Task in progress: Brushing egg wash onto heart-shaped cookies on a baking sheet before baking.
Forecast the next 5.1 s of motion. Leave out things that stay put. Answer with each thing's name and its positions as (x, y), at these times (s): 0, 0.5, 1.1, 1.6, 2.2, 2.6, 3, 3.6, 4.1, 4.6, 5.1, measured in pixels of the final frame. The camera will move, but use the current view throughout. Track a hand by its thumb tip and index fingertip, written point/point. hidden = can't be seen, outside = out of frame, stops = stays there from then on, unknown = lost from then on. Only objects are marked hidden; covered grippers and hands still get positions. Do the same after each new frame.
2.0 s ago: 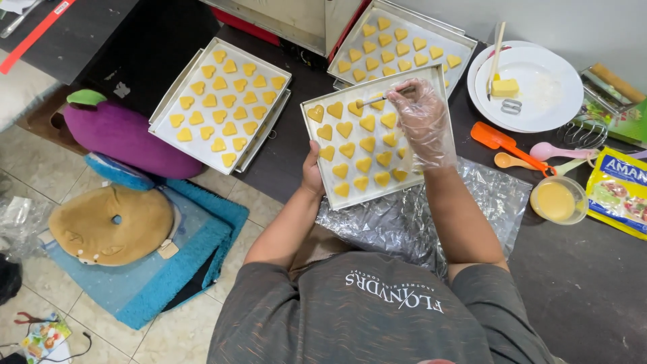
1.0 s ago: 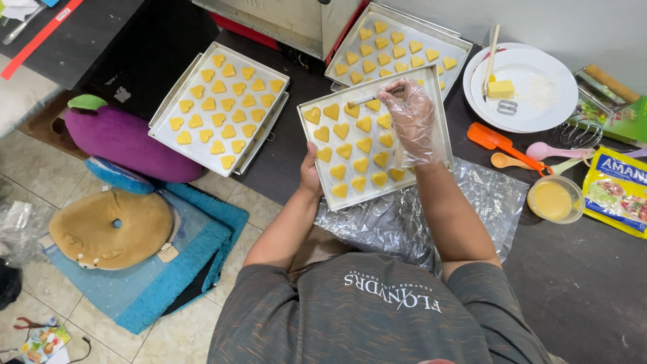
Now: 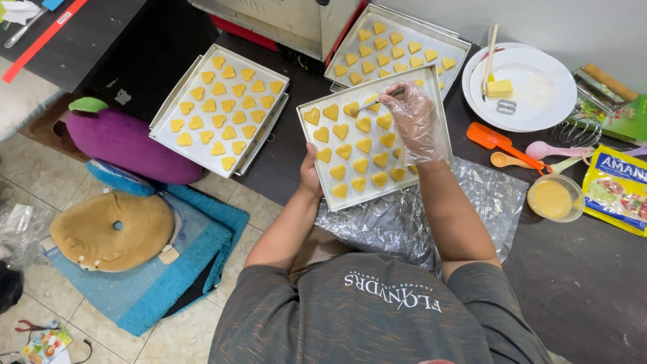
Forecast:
small thin pastry brush: (377, 101) (376, 105) (374, 102) (382, 94) (468, 77) outside (626, 195) (600, 200) (606, 199) (607, 199) (601, 201)
right hand: (377, 96)/(387, 91) (377, 99)/(386, 94) (374, 98)/(385, 92) (386, 88)/(393, 85) (493, 73)/(499, 74) outside (644, 198)/outside (621, 198)/(621, 203) (622, 202)/(618, 203) (623, 197)/(625, 206) (620, 197)/(612, 208)

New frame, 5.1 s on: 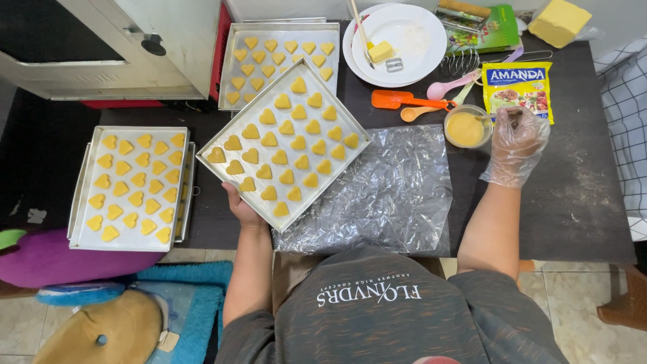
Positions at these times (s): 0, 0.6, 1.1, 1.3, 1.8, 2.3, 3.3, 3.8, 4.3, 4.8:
small thin pastry brush: (495, 115) (495, 114) (499, 114) (500, 113) (506, 91) (310, 80) (270, 103) (277, 93) (275, 101) (278, 102)
right hand: (506, 105)/(506, 117) (504, 108)/(508, 110) (514, 108)/(513, 112) (512, 107)/(513, 111) (516, 88)/(524, 92) (316, 81)/(328, 66) (273, 100)/(274, 94) (282, 90)/(283, 83) (278, 95)/(279, 90) (279, 98)/(280, 89)

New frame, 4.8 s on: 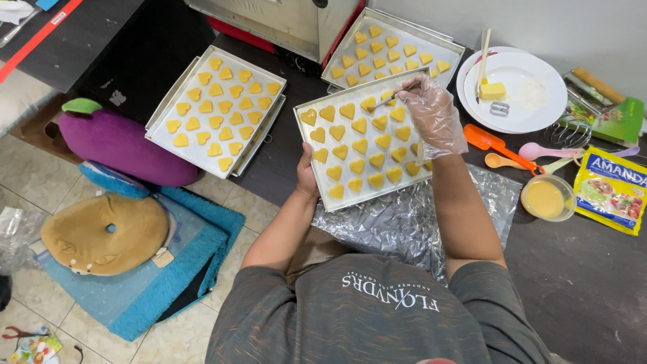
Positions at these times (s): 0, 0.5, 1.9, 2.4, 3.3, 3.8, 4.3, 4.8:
small thin pastry brush: (393, 97) (401, 91) (394, 96) (506, 81) (605, 203) (590, 202) stops
right hand: (396, 94)/(401, 86) (404, 90)/(412, 81) (398, 92)/(404, 85) (520, 80)/(532, 77) (628, 200)/(630, 207) (609, 200)/(608, 204) stops

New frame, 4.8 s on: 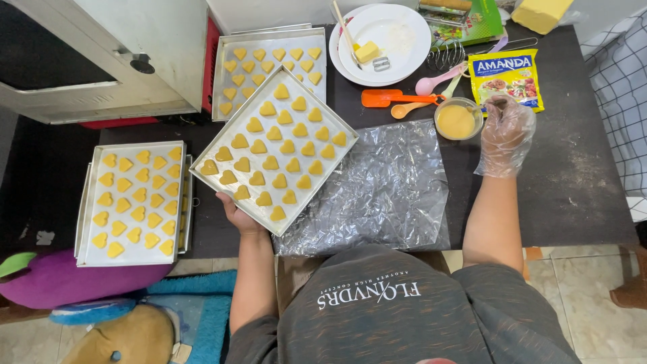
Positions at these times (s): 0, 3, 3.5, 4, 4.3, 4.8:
small thin pastry brush: (482, 107) (274, 93) (280, 82) (281, 86) (268, 94) (274, 84)
right hand: (492, 99)/(492, 102) (278, 84)/(278, 79) (285, 73)/(287, 69) (282, 81)/(285, 75) (269, 86)/(271, 82) (277, 77)/(279, 73)

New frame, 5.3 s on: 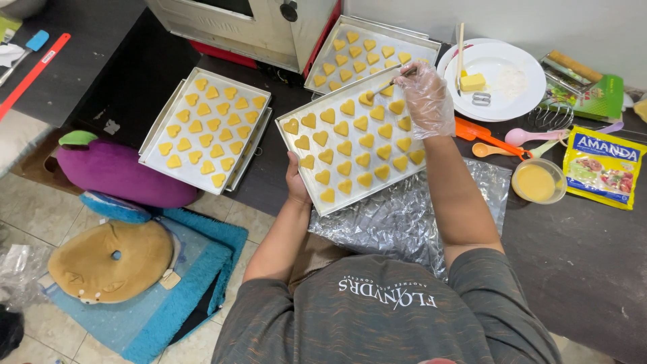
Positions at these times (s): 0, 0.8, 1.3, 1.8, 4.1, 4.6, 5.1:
small thin pastry brush: (390, 84) (458, 66) (635, 149) (606, 187) (579, 178) (579, 179) (590, 182)
right hand: (397, 78)/(401, 74) (471, 65)/(483, 60) outside/(643, 164) (627, 193)/(635, 191) (596, 176)/(589, 178) (598, 178)/(595, 179) (612, 178)/(609, 185)

